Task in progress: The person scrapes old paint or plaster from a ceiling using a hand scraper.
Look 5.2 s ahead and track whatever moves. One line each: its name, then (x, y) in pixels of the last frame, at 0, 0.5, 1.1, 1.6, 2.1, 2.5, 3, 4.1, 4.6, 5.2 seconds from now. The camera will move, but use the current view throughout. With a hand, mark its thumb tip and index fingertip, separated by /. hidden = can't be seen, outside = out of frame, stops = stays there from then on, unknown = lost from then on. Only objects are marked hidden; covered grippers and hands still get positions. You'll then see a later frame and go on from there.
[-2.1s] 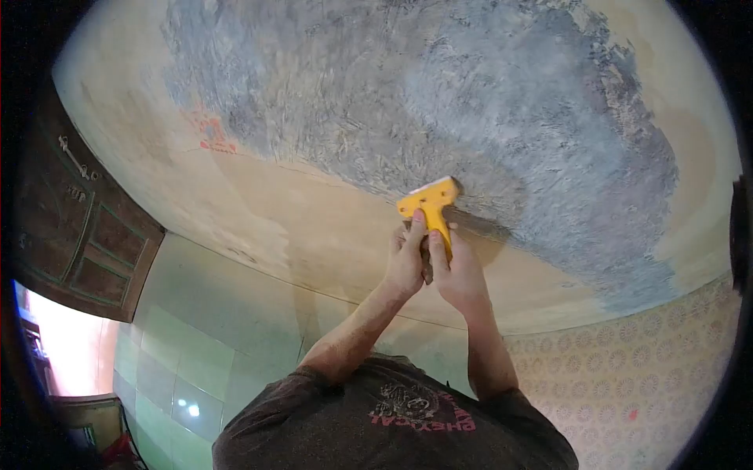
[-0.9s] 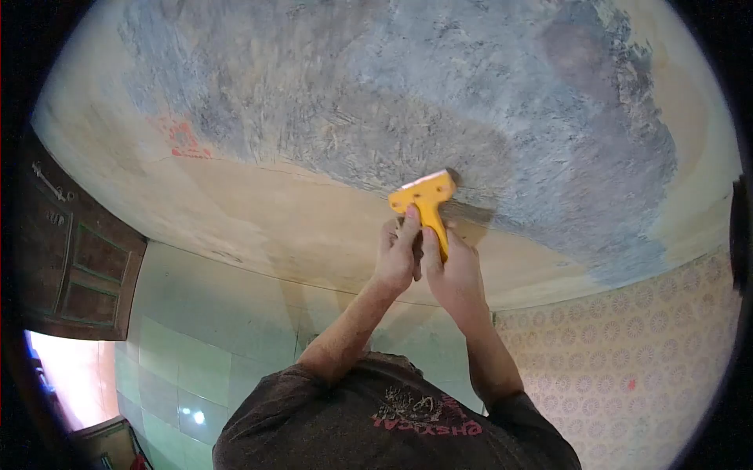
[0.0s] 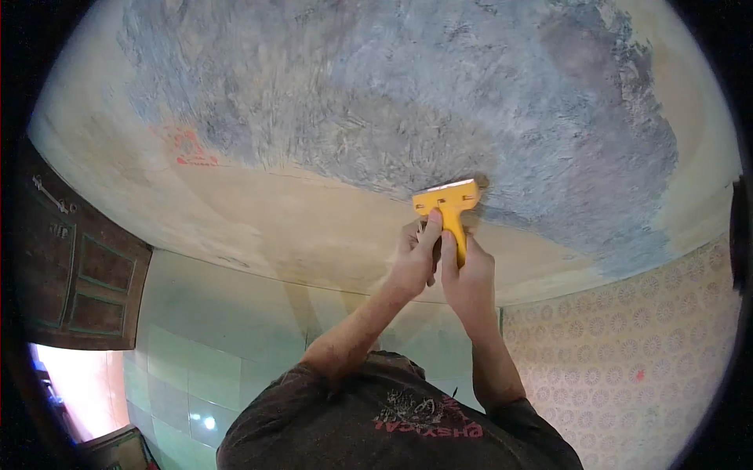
yellow hand scraper: (449, 211) (448, 211) (445, 211) (435, 209) (408, 191) (395, 293) (346, 333) (368, 411) (342, 364) (344, 284)
left hand: (433, 208)/(445, 240) (424, 204)/(438, 235) (428, 211)/(438, 242) (416, 208)/(429, 237) (390, 192)/(404, 215) (390, 288)/(400, 296) (347, 336)/(342, 345) (363, 409)/(363, 415) (324, 362)/(327, 362) (299, 309)/(305, 298)
right hand: (441, 232)/(443, 232) (440, 229)/(442, 231) (443, 238)/(447, 244) (433, 232)/(436, 238) (406, 216)/(410, 216) (385, 306)/(380, 321) (339, 345)/(340, 337) (361, 419)/(357, 415) (342, 365)/(330, 366) (347, 281)/(330, 282)

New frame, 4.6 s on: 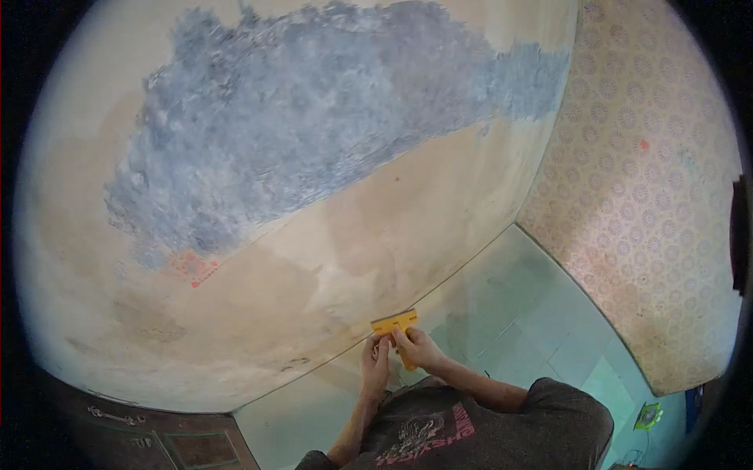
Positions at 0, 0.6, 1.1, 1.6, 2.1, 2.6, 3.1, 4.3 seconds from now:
yellow hand scraper: (398, 331) (336, 264) (333, 220) (334, 213) (336, 214) (324, 215) (329, 215) (321, 215)
left hand: (384, 341)/(389, 342) (326, 305)/(326, 298) (320, 228)/(336, 237) (323, 211)/(338, 225) (321, 216)/(343, 231) (311, 203)/(320, 211) (315, 218)/(336, 233) (304, 212)/(318, 222)
right hand: (397, 330)/(393, 342) (336, 260)/(329, 272) (331, 212)/(327, 229) (332, 204)/(327, 220) (335, 201)/(331, 218) (328, 205)/(319, 222) (325, 205)/(322, 220) (323, 206)/(315, 220)

